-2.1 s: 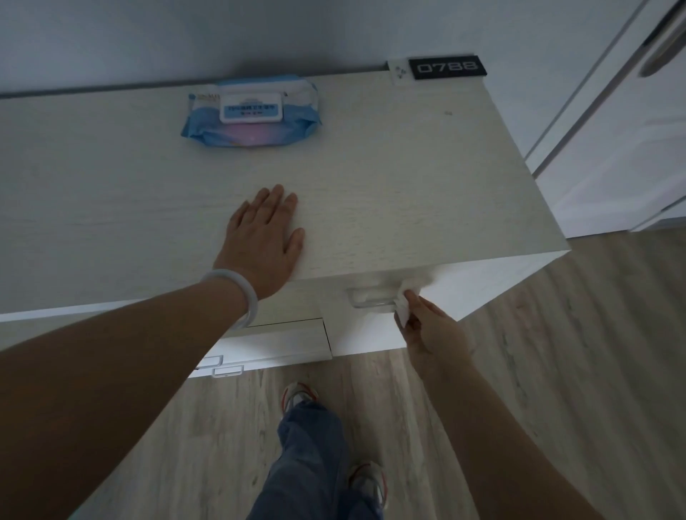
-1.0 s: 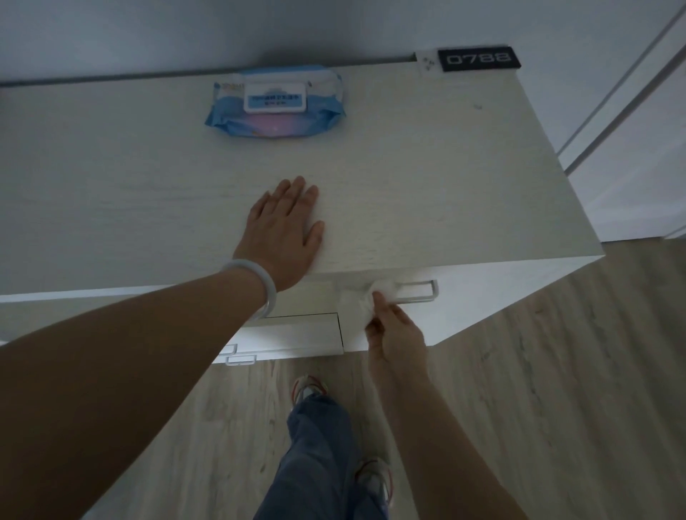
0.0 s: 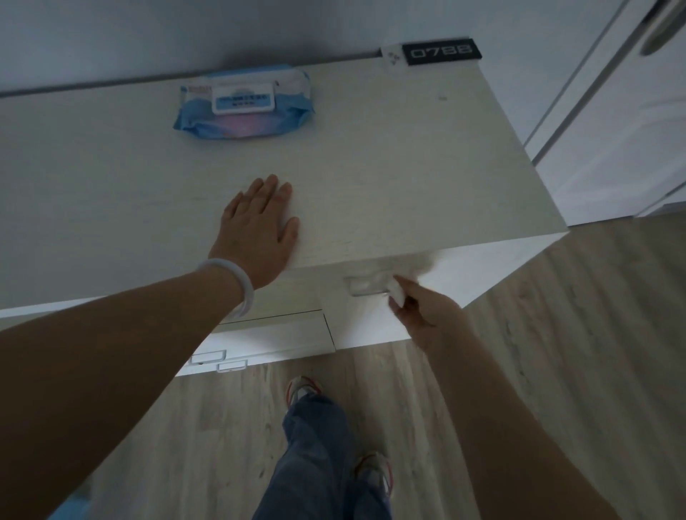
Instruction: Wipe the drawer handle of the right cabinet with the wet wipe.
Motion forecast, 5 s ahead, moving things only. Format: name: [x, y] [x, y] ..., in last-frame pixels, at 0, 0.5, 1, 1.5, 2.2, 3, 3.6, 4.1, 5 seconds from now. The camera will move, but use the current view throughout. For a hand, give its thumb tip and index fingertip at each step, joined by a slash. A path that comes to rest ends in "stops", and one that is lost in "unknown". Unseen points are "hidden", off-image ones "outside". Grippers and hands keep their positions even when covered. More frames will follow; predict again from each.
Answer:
white wet wipe: [394, 289] [393, 296] [406, 289] [406, 293] [356, 280] [352, 284] [356, 290] [360, 290] [410, 288]
right hand: [391, 282]/[392, 282] [393, 286]/[393, 291] [411, 276]/[416, 287] [409, 277]/[418, 288] [344, 294]/[351, 294] [343, 287]/[349, 292] [357, 300]/[348, 287] [369, 299]/[361, 286] [414, 294]/[407, 282]

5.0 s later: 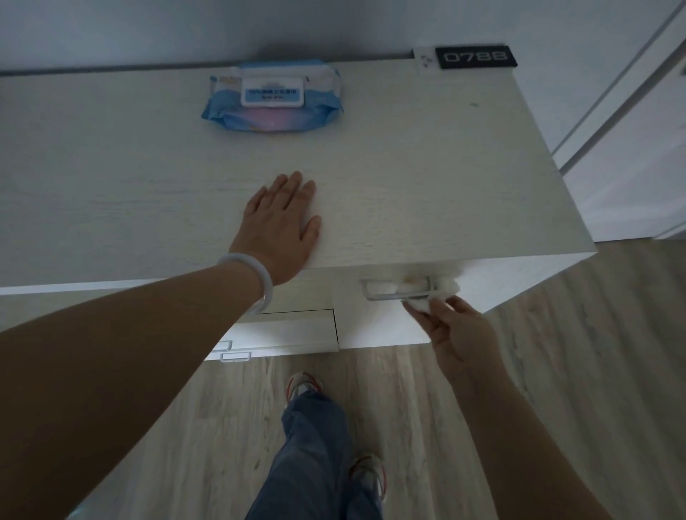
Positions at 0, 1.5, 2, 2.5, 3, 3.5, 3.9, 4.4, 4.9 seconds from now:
white wet wipe: [427, 296] [371, 296] [387, 293] [418, 290] [372, 293] [375, 288] [377, 291] [386, 292] [431, 290]
right hand: [431, 302]/[424, 289] [374, 296]/[375, 288] [381, 296]/[386, 287] [427, 284]/[425, 285] [368, 296]/[363, 293] [371, 293]/[370, 285] [379, 295]/[374, 290] [391, 289]/[388, 283] [431, 292]/[429, 284]

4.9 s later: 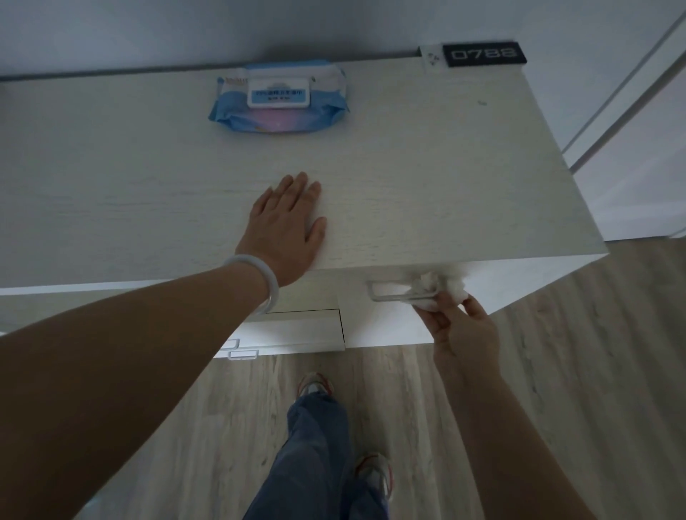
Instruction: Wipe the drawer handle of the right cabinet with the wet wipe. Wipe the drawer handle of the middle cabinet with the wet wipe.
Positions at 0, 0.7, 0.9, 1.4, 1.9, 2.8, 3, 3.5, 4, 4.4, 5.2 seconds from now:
white wet wipe: [437, 292] [388, 317] [364, 348] [213, 384] [193, 378] [187, 345] [195, 342] [195, 339] [206, 349] [189, 348] [163, 352]
left hand: [320, 219]/[312, 182] [319, 219]/[312, 183] [307, 230]/[308, 195] [74, 381]/[112, 360] [116, 361]/[134, 338] [158, 320]/[175, 298] [158, 320]/[174, 297] [154, 322]/[172, 298] [137, 334]/[168, 301] [147, 323]/[171, 299] [155, 315]/[172, 298]
right hand: [437, 293]/[435, 285] [391, 336]/[394, 314] [366, 361]/[372, 337] [213, 404]/[222, 370] [203, 382]/[205, 368] [205, 343]/[197, 334] [199, 334]/[200, 331] [193, 342]/[195, 333] [213, 343]/[207, 336] [193, 347]/[187, 337] [161, 339]/[160, 345]

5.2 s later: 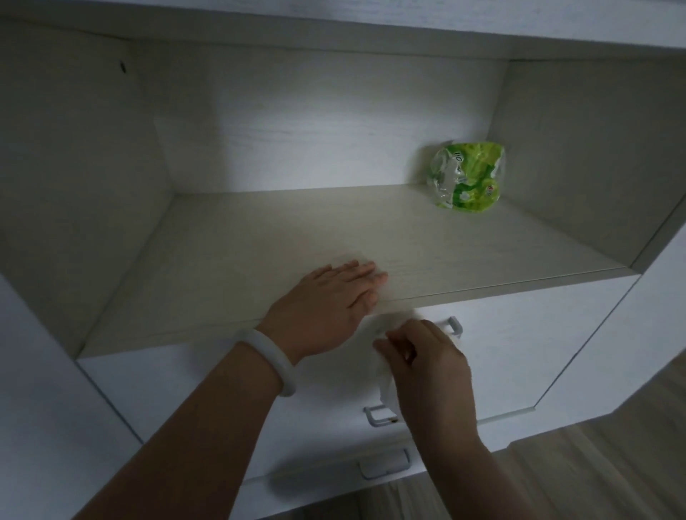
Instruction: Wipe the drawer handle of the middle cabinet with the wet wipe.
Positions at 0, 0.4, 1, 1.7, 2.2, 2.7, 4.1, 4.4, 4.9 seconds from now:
white wet wipe: [387, 370] [393, 374] [383, 366] [478, 325] [442, 347] [434, 340] [417, 357] [445, 351] [424, 353]
left hand: [374, 290]/[387, 268] [373, 289]/[387, 268] [375, 288]/[387, 269] [377, 292]/[388, 271] [379, 294]/[388, 269] [382, 297]/[387, 269] [385, 303]/[386, 269] stops
right hand: [377, 345]/[387, 350] [386, 344]/[390, 349] [383, 357]/[384, 356] [485, 333]/[488, 326] [466, 329]/[454, 327] [463, 325]/[450, 315] [439, 343]/[439, 323] [461, 343]/[466, 320] [427, 329]/[428, 323]

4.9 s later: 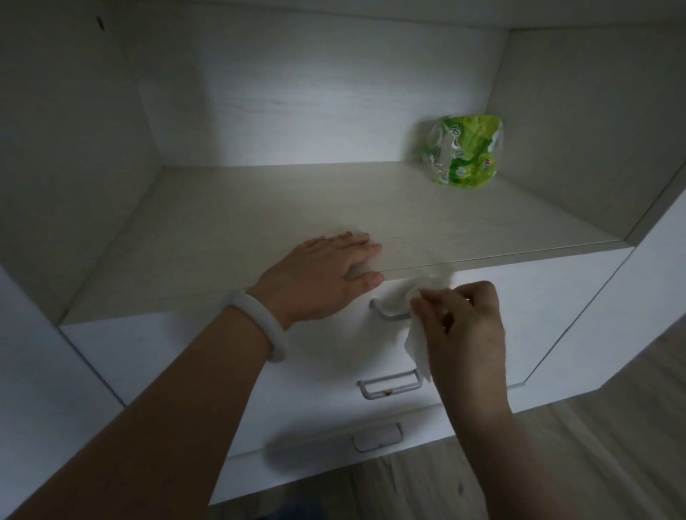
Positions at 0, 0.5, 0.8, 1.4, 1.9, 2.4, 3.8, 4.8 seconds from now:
white wet wipe: [419, 322] [417, 318] [373, 328] [408, 337] [399, 334] [397, 331] [442, 313] [437, 328]
left hand: [380, 273]/[380, 239] [380, 273]/[380, 239] [371, 265]/[381, 239] stops
right hand: [422, 298]/[423, 292] [419, 319]/[421, 305] [375, 312]/[389, 317] [396, 323]/[397, 303] [392, 327]/[388, 304] [408, 323]/[393, 310] [447, 322]/[445, 288] [439, 307]/[440, 308]

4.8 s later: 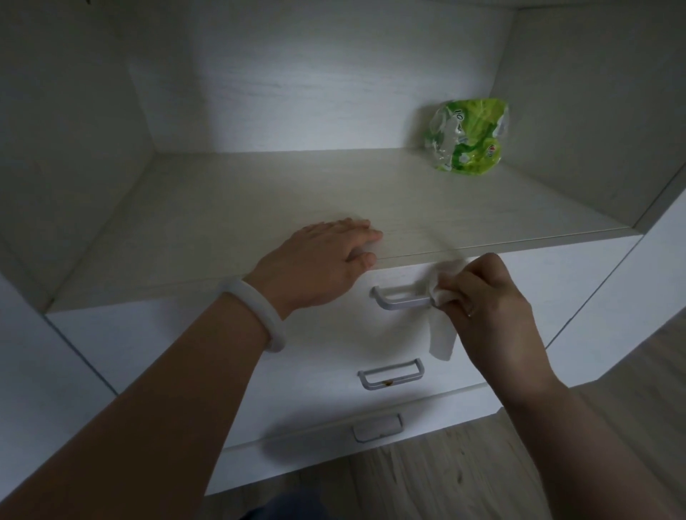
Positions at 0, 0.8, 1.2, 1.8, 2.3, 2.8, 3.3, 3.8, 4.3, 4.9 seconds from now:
white wet wipe: [441, 316] [428, 322] [394, 328] [405, 323] [399, 328] [439, 287] [432, 382] [402, 377] [383, 384] [349, 390]
left hand: [372, 250]/[382, 225] [369, 249]/[380, 227] [369, 249]/[380, 226] [370, 249]/[381, 225] [370, 251]/[380, 228] [381, 262]/[381, 228] [381, 278]/[380, 226] stops
right hand: [442, 295]/[444, 296] [425, 309]/[419, 299] [389, 304]/[407, 302] [410, 303]/[417, 288] [413, 318]/[403, 300] [459, 297]/[447, 278] [459, 365]/[455, 357] [409, 390]/[398, 364] [394, 406]/[392, 384] [353, 371]/[376, 372]

